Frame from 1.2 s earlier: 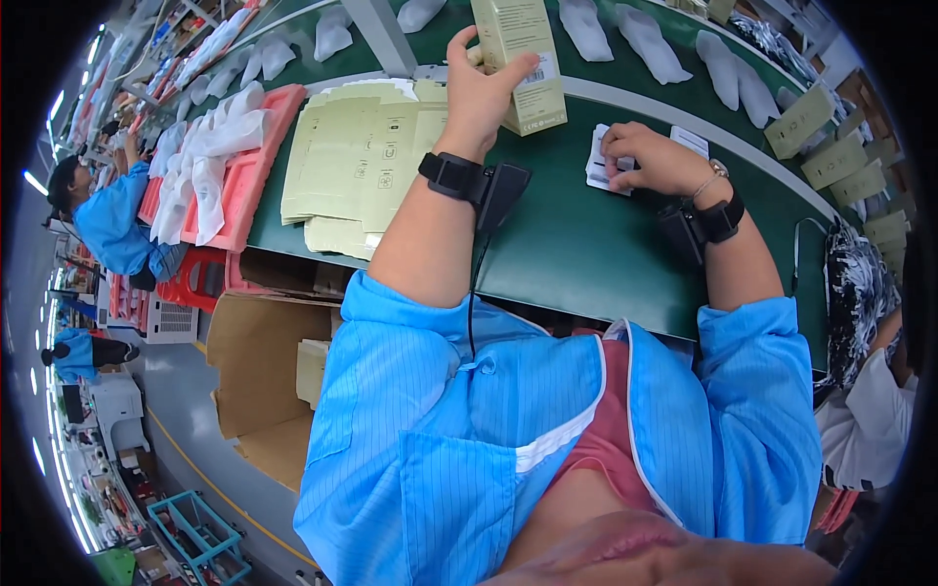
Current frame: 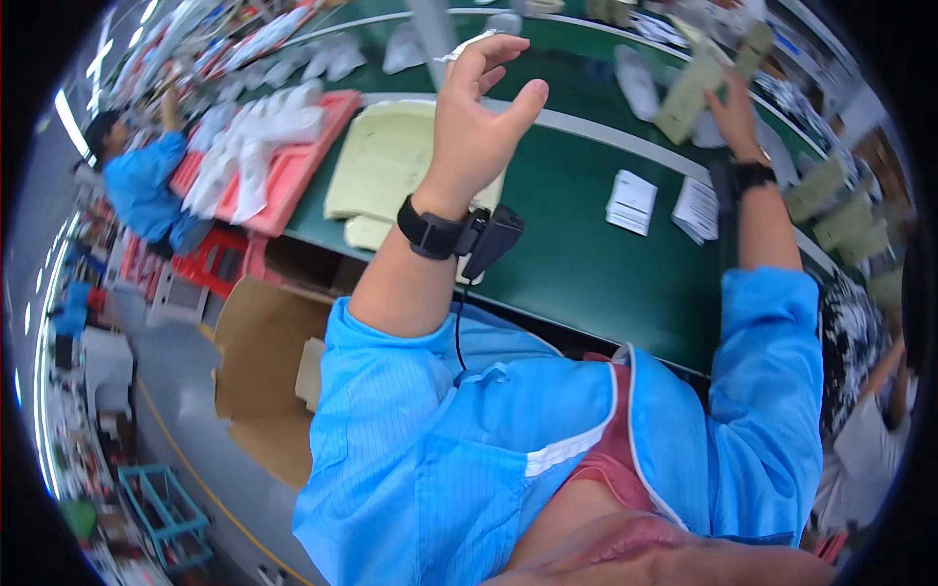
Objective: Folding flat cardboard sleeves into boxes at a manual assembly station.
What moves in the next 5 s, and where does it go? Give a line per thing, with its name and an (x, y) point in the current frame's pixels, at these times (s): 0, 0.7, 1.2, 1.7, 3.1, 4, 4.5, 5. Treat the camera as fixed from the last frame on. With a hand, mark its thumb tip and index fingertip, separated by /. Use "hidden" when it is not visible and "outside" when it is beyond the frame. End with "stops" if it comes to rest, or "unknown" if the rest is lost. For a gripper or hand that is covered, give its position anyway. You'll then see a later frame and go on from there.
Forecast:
pale yellow cardboard box: (689, 95) (719, 110) stops
pale yellow cardboard box sleeve: (393, 158) (393, 158) (393, 158) (393, 158) (465, 155) (607, 133) (604, 143) (596, 101)
left hand: (533, 91)/(509, 47) (265, 141)/(273, 118) (276, 139)/(268, 129) (311, 135)/(284, 129) (498, 183)/(429, 127) (596, 168)/(606, 124) (604, 164)/(608, 121) (590, 119)/(530, 68)
right hand: (703, 84)/(715, 63) (578, 253)/(559, 244) (579, 258)/(559, 256) (572, 260)/(554, 259) (494, 223)/(487, 182) (630, 122)/(617, 70) (620, 146)/(607, 105) (643, 159)/(634, 113)

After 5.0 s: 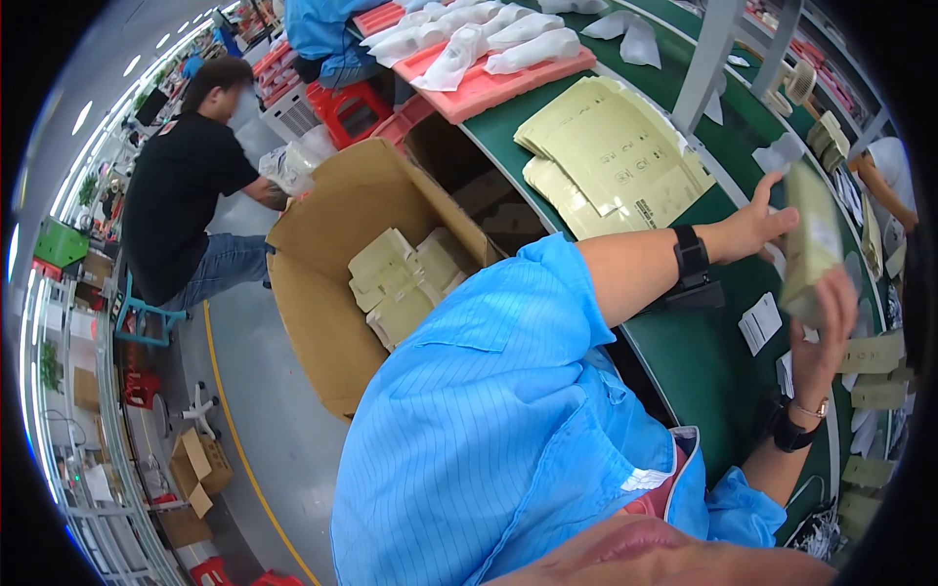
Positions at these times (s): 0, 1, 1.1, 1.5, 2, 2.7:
pale yellow cardboard box sleeve: (811, 242) (786, 223) (796, 249) (801, 227) (851, 276) (864, 277)
pale yellow cardboard box sleeve: (616, 154) (616, 154) (616, 154) (616, 154) (603, 147) (788, 215)
white printed leaflet: hidden (869, 291) (848, 272) hidden hidden hidden
left hand: (794, 249)/(774, 167) (770, 248)/(769, 171) (768, 270)/(783, 195) (758, 255)/(776, 195) (706, 197)/(700, 146) (765, 265)/(809, 204)
right hand: (802, 310)/(828, 276) (855, 317)/(858, 310) (854, 315)/(859, 307) (822, 263)/(833, 250) (858, 282)/(880, 274) (811, 282)/(817, 261)

